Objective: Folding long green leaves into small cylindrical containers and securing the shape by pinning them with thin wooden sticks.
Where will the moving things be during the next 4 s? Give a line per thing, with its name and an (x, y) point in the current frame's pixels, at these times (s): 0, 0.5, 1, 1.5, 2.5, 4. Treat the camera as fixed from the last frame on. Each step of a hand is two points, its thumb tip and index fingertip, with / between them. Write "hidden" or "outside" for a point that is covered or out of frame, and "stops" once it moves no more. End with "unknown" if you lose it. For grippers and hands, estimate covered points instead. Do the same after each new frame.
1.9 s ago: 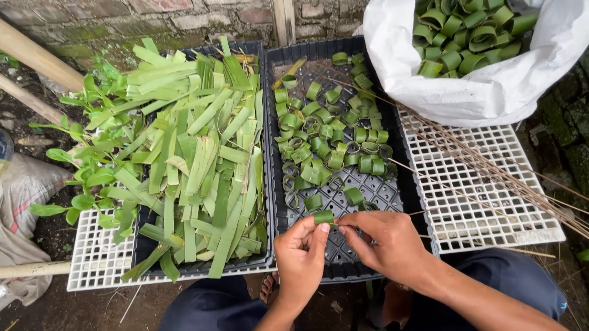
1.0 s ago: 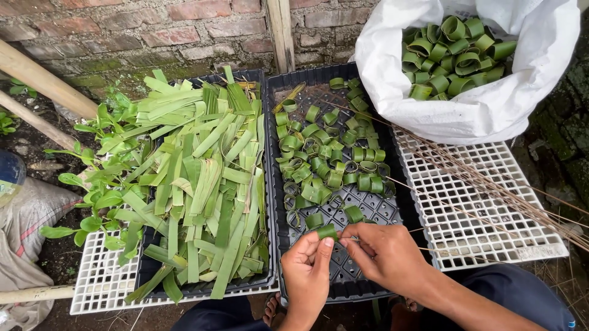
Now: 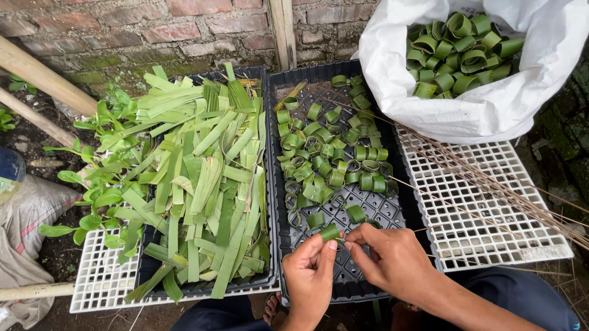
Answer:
thin wooden stick: (446, 258) (453, 264) (452, 268) (452, 270) (469, 269) (462, 234)
left hand: (334, 243)/(338, 229) (334, 244)/(340, 239) (332, 243)/(337, 235) (336, 243)/(337, 248) (335, 240)/(336, 247) (336, 244)/(337, 240)

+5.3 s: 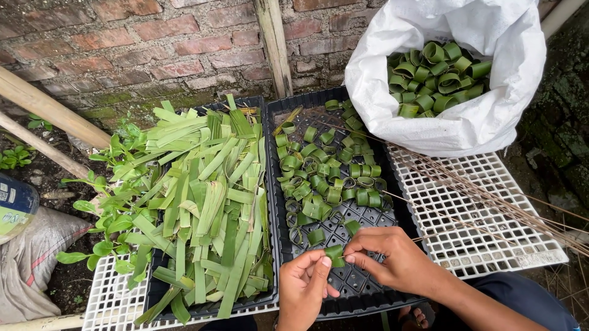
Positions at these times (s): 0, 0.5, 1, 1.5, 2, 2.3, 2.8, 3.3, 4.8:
right hand: (344, 258)/(344, 258) (346, 256)/(344, 256) (345, 258)/(345, 258) (347, 260)/(347, 260) (346, 258)/(351, 261) (343, 260)/(343, 257) (350, 258)/(352, 255) (348, 256)/(349, 246) (351, 262)/(347, 257)

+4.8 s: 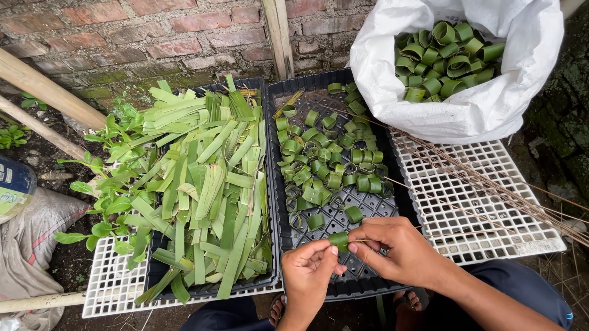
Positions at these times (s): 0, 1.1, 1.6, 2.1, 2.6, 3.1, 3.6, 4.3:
thin wooden stick: (442, 222) (471, 211) (437, 226) (389, 228) (408, 229) stops
left hand: (336, 249)/(338, 243) (330, 235)/(324, 208) (338, 247)/(343, 247) (264, 226)/(271, 228) (221, 198)/(223, 191) (233, 223)/(222, 213) (225, 222)/(223, 208) (231, 213)/(214, 196)
right hand: (351, 247)/(346, 242) (370, 217)/(369, 212) (343, 255)/(345, 245) (350, 227)/(344, 227) (347, 240)/(342, 226) (346, 248)/(340, 239) stops

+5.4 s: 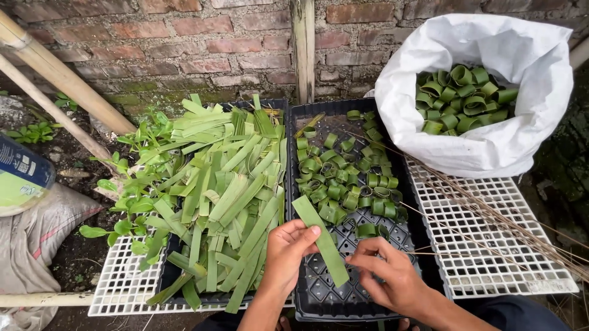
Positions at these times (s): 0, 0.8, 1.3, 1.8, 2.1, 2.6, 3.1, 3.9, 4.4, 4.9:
green leaf strip: (321, 241) (341, 246) (343, 250) (350, 252) (355, 253) (355, 252) (359, 250) (360, 253) (356, 252) (351, 244)
left hand: (320, 229)/(318, 233) (334, 236)/(339, 233) (333, 236)/(340, 227) (338, 245)/(349, 237) (342, 251)/(356, 247) (342, 251)/(356, 248) (349, 253)/(352, 250) (351, 255)/(354, 244) (352, 253)/(352, 259) (353, 255)/(351, 263)
right hand: (363, 265)/(349, 259) (349, 264)/(351, 267) (347, 260)/(351, 268) (348, 260)/(360, 270) (354, 252)/(355, 263) (368, 248)/(358, 260) (364, 253)/(358, 256) (362, 257)/(359, 264) (359, 257)/(355, 265) (359, 257)/(355, 260)

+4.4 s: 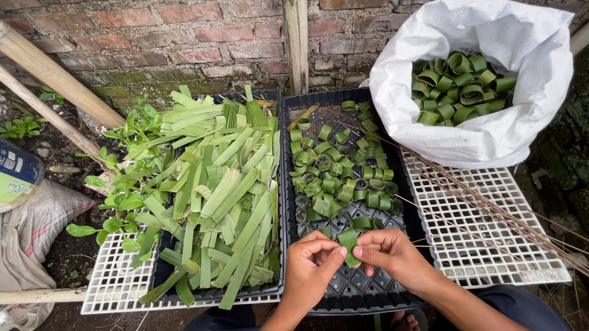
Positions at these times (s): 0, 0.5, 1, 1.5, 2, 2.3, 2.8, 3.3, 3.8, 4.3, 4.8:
green leaf strip: (350, 247) (345, 239) (346, 235) (340, 230) (284, 218) (295, 226) (324, 233) (328, 238) (328, 238) (333, 242) (334, 244)
thin wooden stick: (423, 246) (423, 246) (423, 246) (423, 246) (420, 245) (427, 248) (441, 260) (441, 264) (442, 267) (442, 269) (439, 285)
left hand: (345, 249)/(346, 254) (347, 251)/(344, 259) (349, 249)/(347, 239) (341, 241)/(346, 234) (286, 224)/(292, 216) (297, 234)/(304, 224) (331, 243)/(332, 261) (333, 248)/(339, 248) (333, 249)/(337, 240) (339, 253)/(341, 249) (341, 251)/(341, 259)
right hand: (353, 252)/(349, 260) (353, 252)/(349, 256) (352, 249)/(349, 251) (342, 243)/(338, 242) (314, 248)/(319, 248) (331, 249)/(327, 254) (352, 252)/(348, 248) (351, 251)/(347, 248) (355, 250)/(348, 245) (354, 254)/(350, 248) (356, 259)/(357, 260)

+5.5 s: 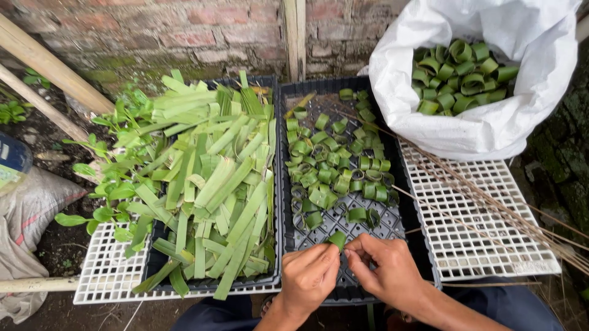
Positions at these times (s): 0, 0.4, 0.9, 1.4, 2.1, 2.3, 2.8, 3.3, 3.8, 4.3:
thin wooden stick: (442, 283) (441, 283) (443, 251) (441, 272) (444, 246) (446, 246) (443, 243) stops
left hand: (337, 246)/(340, 246) (336, 247)/(341, 241) (335, 247)/(338, 230) (336, 250)/(338, 235) (343, 253)/(346, 238) (340, 251)/(342, 243) (337, 253)/(344, 251) (341, 252)/(346, 246) stops
right hand: (349, 253)/(349, 256) (345, 250)/(345, 255) (349, 246)/(346, 243) (350, 250)/(343, 241) (349, 246)/(351, 251) (349, 247)/(351, 250) (347, 253)/(346, 252) (348, 252)/(344, 249) (353, 251)/(352, 247) (355, 249)/(353, 243)

